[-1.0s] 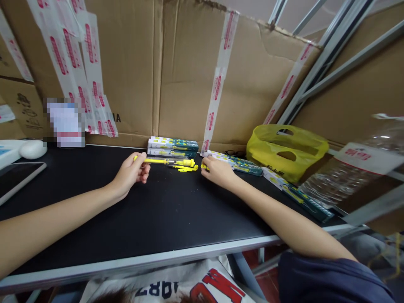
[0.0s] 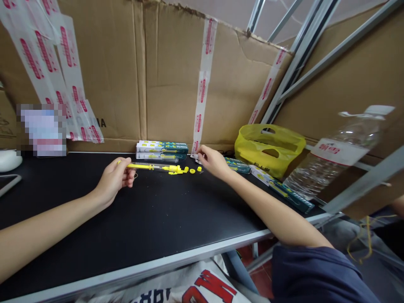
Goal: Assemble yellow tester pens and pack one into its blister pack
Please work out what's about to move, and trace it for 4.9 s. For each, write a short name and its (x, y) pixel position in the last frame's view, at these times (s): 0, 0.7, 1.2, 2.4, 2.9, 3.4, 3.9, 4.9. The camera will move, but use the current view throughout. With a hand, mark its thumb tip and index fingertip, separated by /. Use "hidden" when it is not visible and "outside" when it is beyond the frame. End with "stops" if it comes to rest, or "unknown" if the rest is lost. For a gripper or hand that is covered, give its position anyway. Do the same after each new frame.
small yellow end cap: (199, 169) (191, 162) (182, 168) hidden hidden (183, 169) (184, 171) hidden
right hand: (198, 156)/(196, 156) (190, 164)/(190, 163) (181, 171)/(184, 167) (182, 166)/(184, 174) (184, 167)/(186, 175) (182, 173)/(184, 169) (184, 166)/(188, 179) (234, 195)/(227, 198)

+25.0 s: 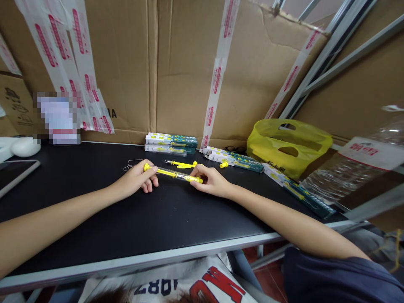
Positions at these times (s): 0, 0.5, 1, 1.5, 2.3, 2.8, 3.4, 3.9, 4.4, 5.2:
yellow tester pen: (174, 174) (174, 174) (174, 174) (174, 174) (174, 175) (174, 175) (174, 175) (174, 174) (171, 167) (172, 164)
left hand: (160, 168)/(154, 172) (160, 167)/(154, 173) (160, 167)/(154, 172) (160, 167)/(154, 172) (159, 167)/(154, 172) (160, 167)/(155, 172) (163, 184)/(155, 174) (163, 183)/(156, 173) (159, 165)/(152, 167) (158, 163)/(152, 165)
right hand: (191, 183)/(193, 180) (192, 183)/(193, 180) (192, 184)/(193, 180) (192, 184)/(193, 180) (192, 184)/(193, 180) (192, 184)/(193, 180) (192, 184)/(194, 182) (192, 184)/(194, 181) (196, 174)/(194, 166) (197, 172)/(200, 166)

